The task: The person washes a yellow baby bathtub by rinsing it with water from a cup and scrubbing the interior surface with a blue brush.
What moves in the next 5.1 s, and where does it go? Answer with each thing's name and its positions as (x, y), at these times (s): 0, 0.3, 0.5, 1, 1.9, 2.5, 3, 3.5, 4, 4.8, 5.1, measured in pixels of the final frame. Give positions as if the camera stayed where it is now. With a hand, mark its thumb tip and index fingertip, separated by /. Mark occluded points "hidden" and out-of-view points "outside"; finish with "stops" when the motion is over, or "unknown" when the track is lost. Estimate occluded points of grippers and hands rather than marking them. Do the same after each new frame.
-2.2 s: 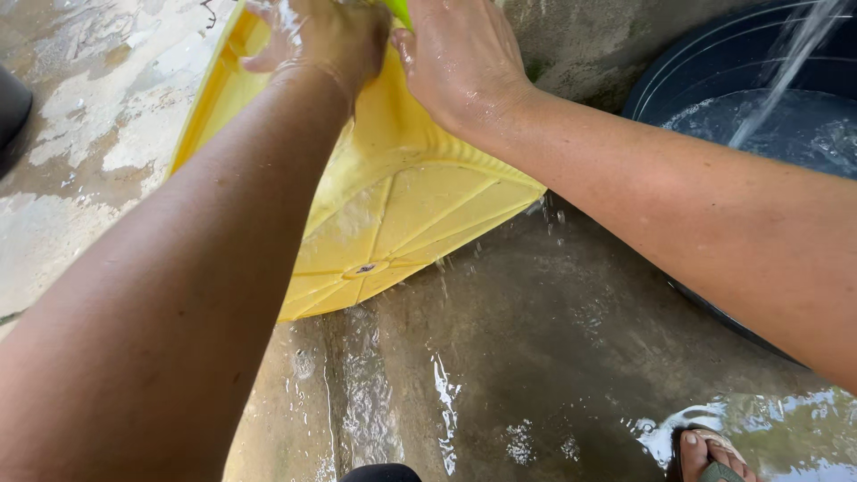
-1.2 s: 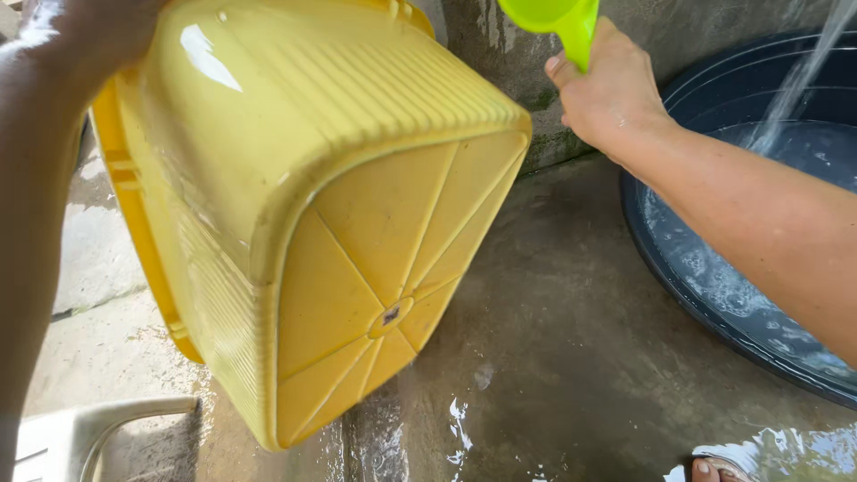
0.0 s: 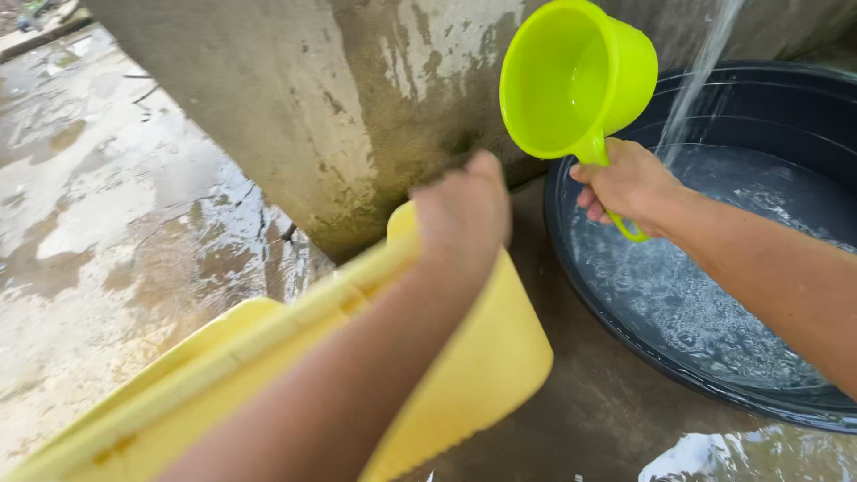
yellow baby bathtub: (308, 355) (423, 301) (411, 307) (390, 319) (438, 299) stops
green water dipper cup: (576, 83) (650, 138) (707, 222) (665, 227) (530, 115) (641, 143) (683, 246) outside stops
left hand: (482, 192)/(473, 181) (595, 271)/(576, 229) (587, 315)/(580, 253) (557, 290)/(530, 266) (479, 189)/(474, 188) (444, 192)/(442, 192) (501, 160)/(486, 159) (579, 24)/(567, 20) outside unknown
right hand: (576, 164)/(577, 168) (666, 210)/(677, 220) (735, 281)/(760, 287) (729, 257)/(730, 257) (582, 179)/(600, 188) (636, 144)/(620, 149) (693, 225)/(690, 241) (753, 98)/(740, 100) outside outside unknown

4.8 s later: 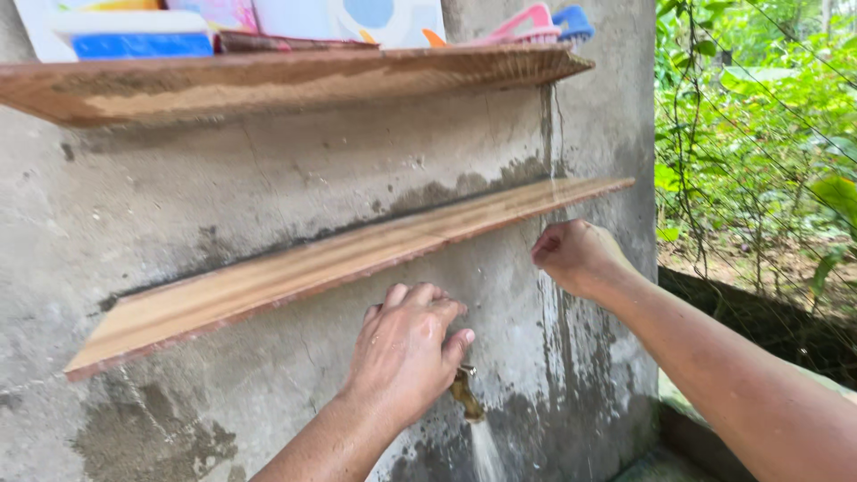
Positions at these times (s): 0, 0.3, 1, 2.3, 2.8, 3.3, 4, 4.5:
blue scrub brush: (572, 23) (572, 23) (572, 23) (628, 77) (826, 132) outside hidden hidden
white soap bar: (131, 21) (131, 21) (131, 21) (131, 21) (131, 21) (131, 21) (354, 225) outside
left hand: (464, 338)/(459, 308) (483, 276)/(469, 262) outside outside outside outside (312, 236)/(324, 179) outside
right hand: (539, 257)/(542, 258) (584, 178)/(589, 186) outside (659, 88)/(666, 74) outside outside unknown

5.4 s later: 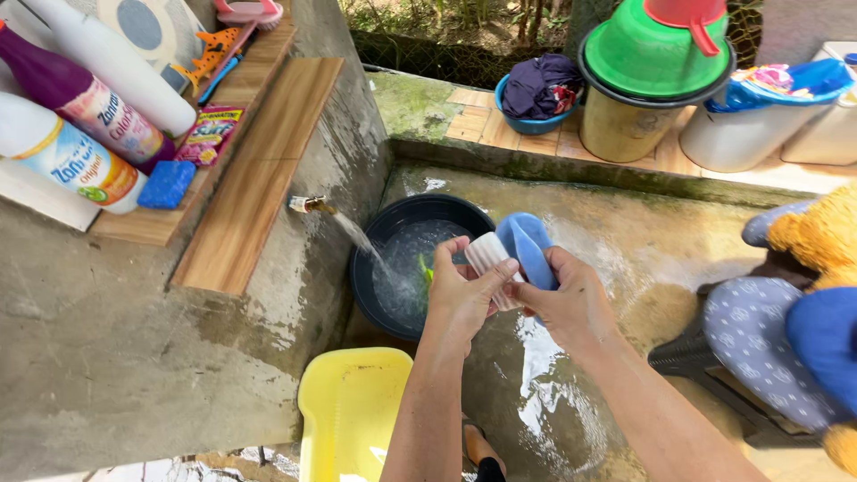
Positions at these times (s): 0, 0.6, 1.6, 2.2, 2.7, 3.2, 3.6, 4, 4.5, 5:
blue scrub brush: (529, 250) (758, 390) outside outside outside (793, 432) (789, 429) (783, 459) outside outside
white soap bar: (493, 268) (717, 367) outside (667, 472) (752, 457) (756, 412) (752, 410) (744, 441) (801, 479) (677, 474)
left hand: (512, 261)/(463, 238) (594, 384)/(541, 346) outside/(456, 477) outside/(531, 423) outside/(593, 433) (628, 442)/(576, 378) (633, 453)/(572, 383) outside/(556, 412) (604, 477)/(547, 410) (504, 449)/(477, 398)
right hand: (504, 284)/(517, 270) (736, 382)/(740, 371) outside outside/(697, 475) (769, 469)/(777, 457) (774, 421)/(777, 407) (769, 420)/(773, 404) (764, 450)/(770, 434) outside/(826, 473) outside

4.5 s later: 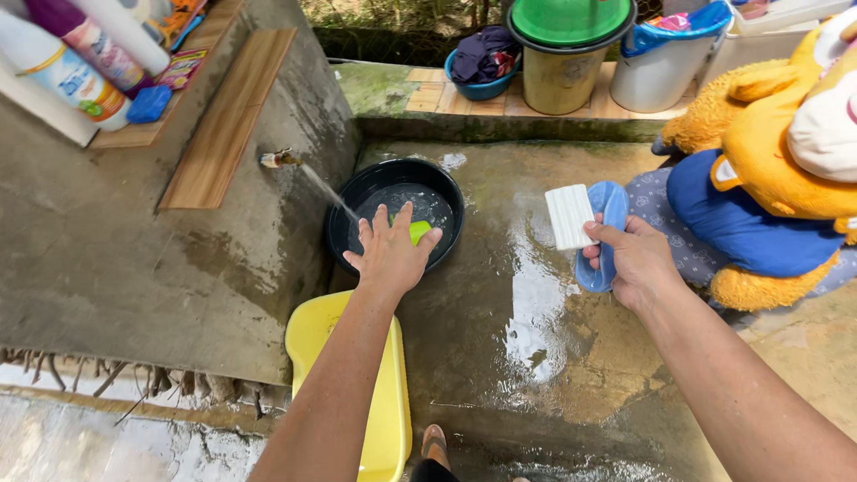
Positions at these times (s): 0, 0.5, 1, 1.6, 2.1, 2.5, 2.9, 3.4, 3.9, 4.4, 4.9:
yellow baby bathtub: (348, 388) (348, 388) (348, 388) (348, 388) (348, 388) (348, 388) (339, 361) (374, 355) (382, 338) stops
blue scrub brush: (603, 236) (550, 287) (521, 319) (553, 332) (545, 292) (495, 303) (474, 313) (488, 326) (475, 321) (454, 309) (432, 304)
white soap bar: (570, 217) (522, 266) (498, 302) (535, 328) (527, 331) stops
left hand: (437, 229)/(405, 201) (400, 267)/(385, 241) (418, 292)/(409, 272) (476, 293)/(466, 276) (446, 294)/(431, 271) (394, 328)/(366, 307) (386, 354)/(383, 341) (416, 384)/(425, 376) (430, 379)/(434, 353) (372, 323)/(369, 302) (329, 332)/(319, 313)
right hand: (587, 222)/(594, 217) (537, 279)/(545, 276) (512, 312)/(519, 310) (543, 333)/(551, 331) (535, 304)/(540, 299) (488, 310)/(489, 302) (464, 322)/(468, 316) (467, 342)/(491, 328) (460, 338)/(476, 326) (444, 307)/(450, 297) (428, 308)/(430, 281)

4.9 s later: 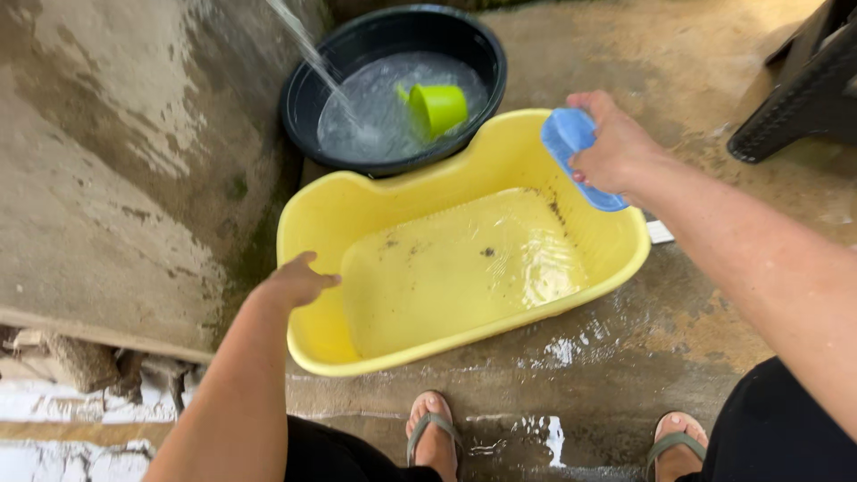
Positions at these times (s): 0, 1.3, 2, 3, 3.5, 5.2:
yellow baby bathtub: (462, 248) (444, 273) (443, 277) (474, 261) (485, 261) hidden
blue scrub brush: (580, 157) (505, 222) (513, 227) (616, 197) (693, 189) (598, 259)
left hand: (337, 278)/(312, 251) (318, 285)/(301, 286) (320, 310)/(307, 299) (320, 95)/(286, 98) (471, 98)/(421, 57) unknown
right hand: (574, 166)/(571, 107) (510, 238)/(482, 219) (516, 244)/(489, 226) (616, 215)/(573, 185) (687, 209)/(641, 176) (591, 259)/(589, 225)

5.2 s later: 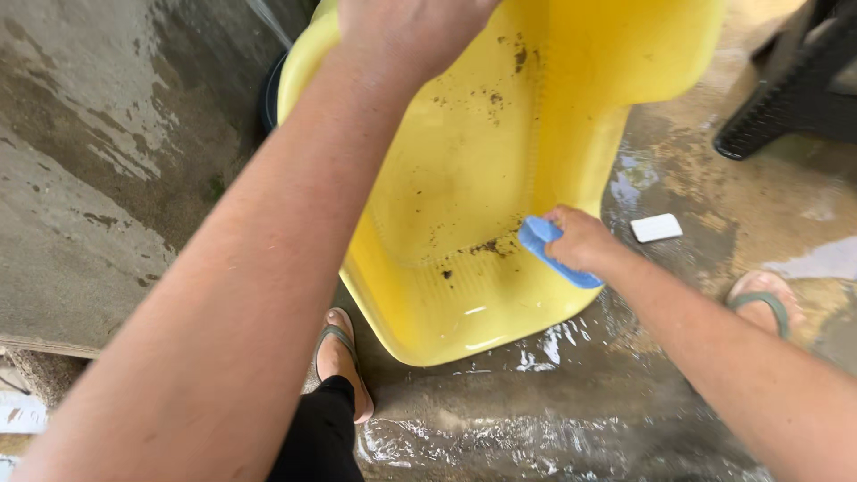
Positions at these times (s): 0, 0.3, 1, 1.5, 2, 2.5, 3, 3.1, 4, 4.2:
yellow baby bathtub: hidden (430, 161) (482, 239) (493, 317) (512, 270) (524, 152) (414, 219) (404, 221) (391, 205) (391, 205)
blue scrub brush: (556, 250) (502, 260) (489, 317) (516, 282) (607, 214) (595, 128) (591, 184) (579, 192) (544, 174) (514, 172)
right hand: (549, 250)/(549, 217) (498, 260)/(496, 238) (481, 311)/(478, 310) (509, 280)/(518, 275) (602, 211)/(647, 179) (589, 116)/(613, 91) (583, 174)/(593, 145) (575, 183)/(582, 149) (544, 181)/(543, 134) (517, 180)/(512, 131)

